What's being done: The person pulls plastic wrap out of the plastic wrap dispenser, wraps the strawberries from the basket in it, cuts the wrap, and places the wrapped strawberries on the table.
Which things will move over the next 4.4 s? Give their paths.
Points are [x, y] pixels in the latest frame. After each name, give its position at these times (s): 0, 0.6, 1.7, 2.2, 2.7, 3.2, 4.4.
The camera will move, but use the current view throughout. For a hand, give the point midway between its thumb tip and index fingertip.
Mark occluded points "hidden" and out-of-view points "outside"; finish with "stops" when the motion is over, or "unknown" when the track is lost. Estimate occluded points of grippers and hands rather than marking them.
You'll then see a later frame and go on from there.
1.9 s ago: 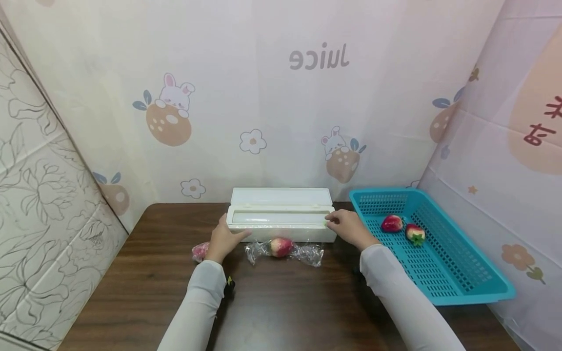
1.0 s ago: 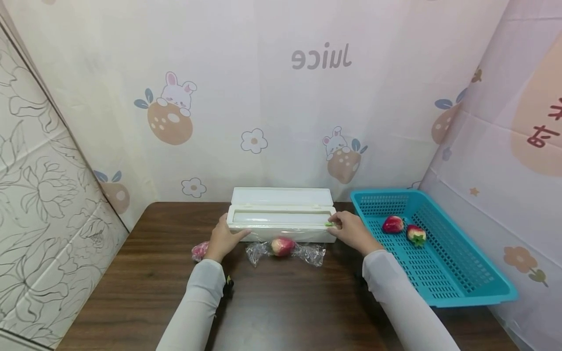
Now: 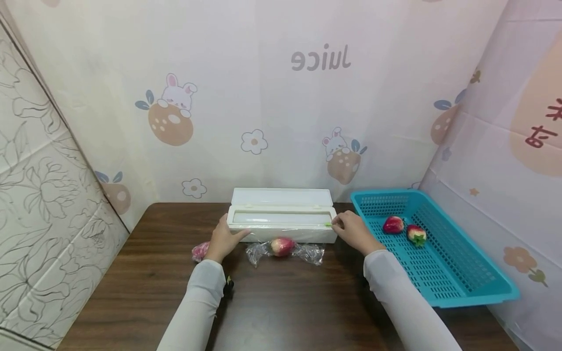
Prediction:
right hand: [341, 225] [343, 226] [347, 227] [345, 229] [343, 229] [340, 229] [329, 225]

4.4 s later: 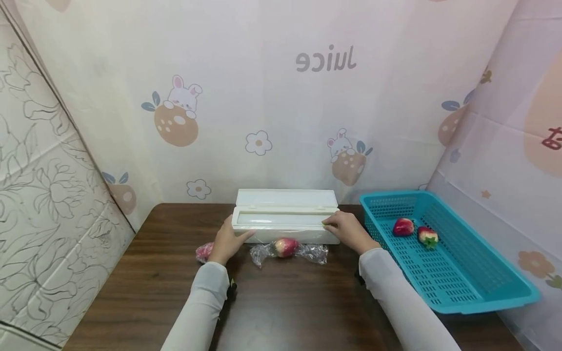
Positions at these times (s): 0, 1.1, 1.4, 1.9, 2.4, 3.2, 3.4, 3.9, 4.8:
green slide cutter: hidden [323, 226] [312, 224] [309, 223] [295, 224] [276, 224] [275, 224] [264, 224] [237, 225]
right hand: [333, 227] [328, 228] [323, 227] [314, 228] [305, 226] [286, 227] [280, 229] [272, 227] [247, 229]

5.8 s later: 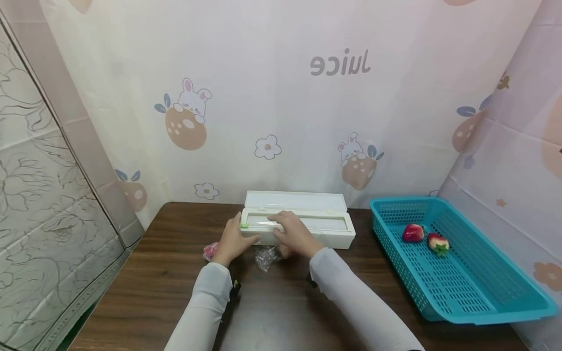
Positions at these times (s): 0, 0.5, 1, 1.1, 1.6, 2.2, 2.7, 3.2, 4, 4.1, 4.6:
strawberry in plastic wrap: [285, 251] [285, 251] [290, 247] [290, 247] [290, 247] [294, 253] [291, 242] [298, 239] stops
left hand: [260, 224] [259, 226] [292, 254] [295, 254] [296, 250] [300, 254] [301, 244] [305, 242] [306, 238] [306, 240] [302, 235]
right hand: [278, 224] [305, 233] [307, 251] [306, 253] [304, 253] [302, 257] [303, 241] [307, 239] [312, 245] [312, 247] [311, 241]

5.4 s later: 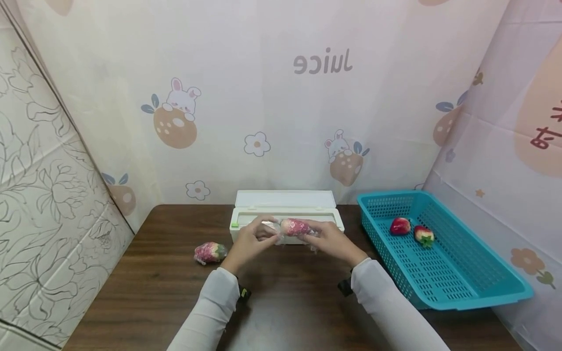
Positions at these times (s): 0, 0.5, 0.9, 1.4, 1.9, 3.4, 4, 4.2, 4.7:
strawberry in plastic wrap: [292, 227] [293, 235] [281, 226] [284, 219] [285, 225] [285, 237] [235, 249] [214, 257] [200, 266]
left hand: [288, 231] [295, 238] [286, 228] [289, 223] [293, 230] [292, 239] [244, 251] [224, 259] [205, 269]
right hand: [304, 231] [301, 235] [311, 229] [299, 232] [300, 231] [296, 235] [309, 238] [315, 241] [318, 243]

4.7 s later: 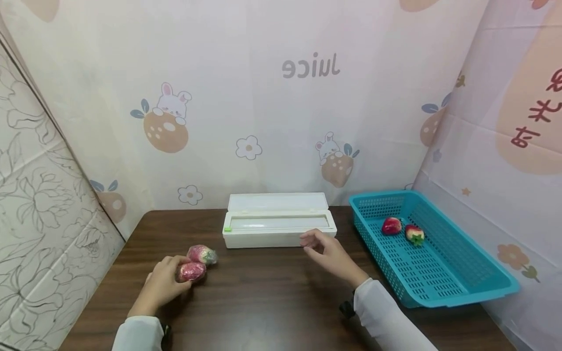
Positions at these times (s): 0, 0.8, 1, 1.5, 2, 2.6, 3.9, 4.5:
left hand: [197, 274] [203, 267] [209, 262] [220, 249] [237, 231] [246, 223] [250, 225] [250, 220]
right hand: [311, 245] [316, 246] [318, 245] [320, 245] [329, 229] [334, 224] [333, 225] [332, 219]

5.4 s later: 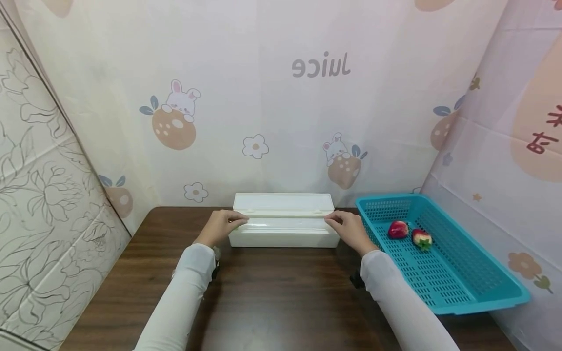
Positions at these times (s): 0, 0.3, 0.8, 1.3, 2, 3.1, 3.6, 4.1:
clear plastic wrap sheet: [286, 221] [288, 218] [288, 214] [288, 209] [290, 205] [291, 196] [291, 189] [290, 187]
left hand: [255, 222] [254, 218] [252, 211] [250, 205] [248, 193] [243, 177] [240, 166] [238, 162]
right hand: [335, 221] [338, 218] [342, 211] [346, 204] [353, 196] [361, 176] [365, 164] [368, 161]

